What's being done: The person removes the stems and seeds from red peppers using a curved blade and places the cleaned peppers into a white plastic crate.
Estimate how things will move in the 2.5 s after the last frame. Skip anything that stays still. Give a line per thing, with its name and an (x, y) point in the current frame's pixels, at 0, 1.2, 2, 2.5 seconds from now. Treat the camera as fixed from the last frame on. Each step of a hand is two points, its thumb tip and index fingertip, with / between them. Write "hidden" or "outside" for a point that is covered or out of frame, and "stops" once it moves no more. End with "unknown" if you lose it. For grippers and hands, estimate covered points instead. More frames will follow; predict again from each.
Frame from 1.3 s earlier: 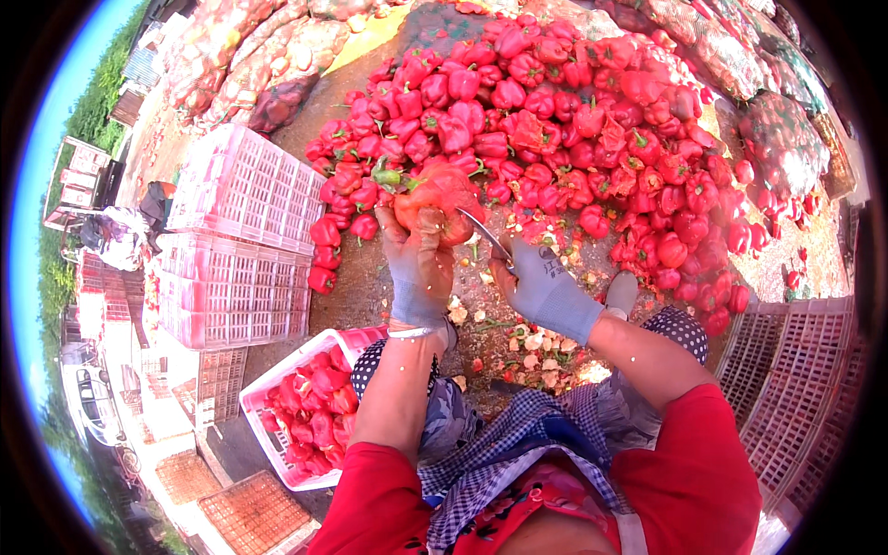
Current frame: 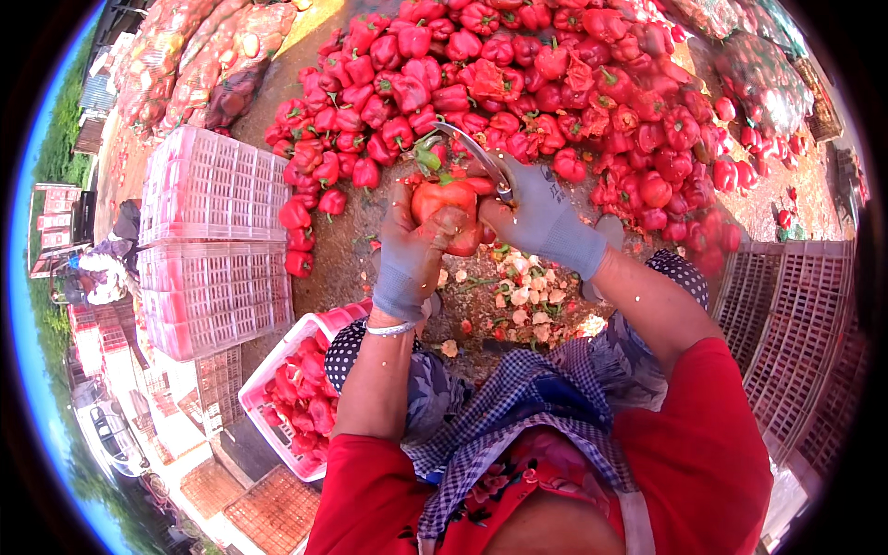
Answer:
red bell pepper with green stem: (448, 211) (459, 221) (463, 210) (435, 192)
curved knife: (484, 161) (504, 148) (542, 110) (518, 146)
left hand: (460, 208)/(438, 173) (478, 217)/(461, 198) (438, 199)/(432, 178) (402, 170)/(389, 165)
right hand: (484, 204)/(476, 162) (495, 203)/(479, 188) (508, 177)/(500, 161) (478, 195)/(468, 177)

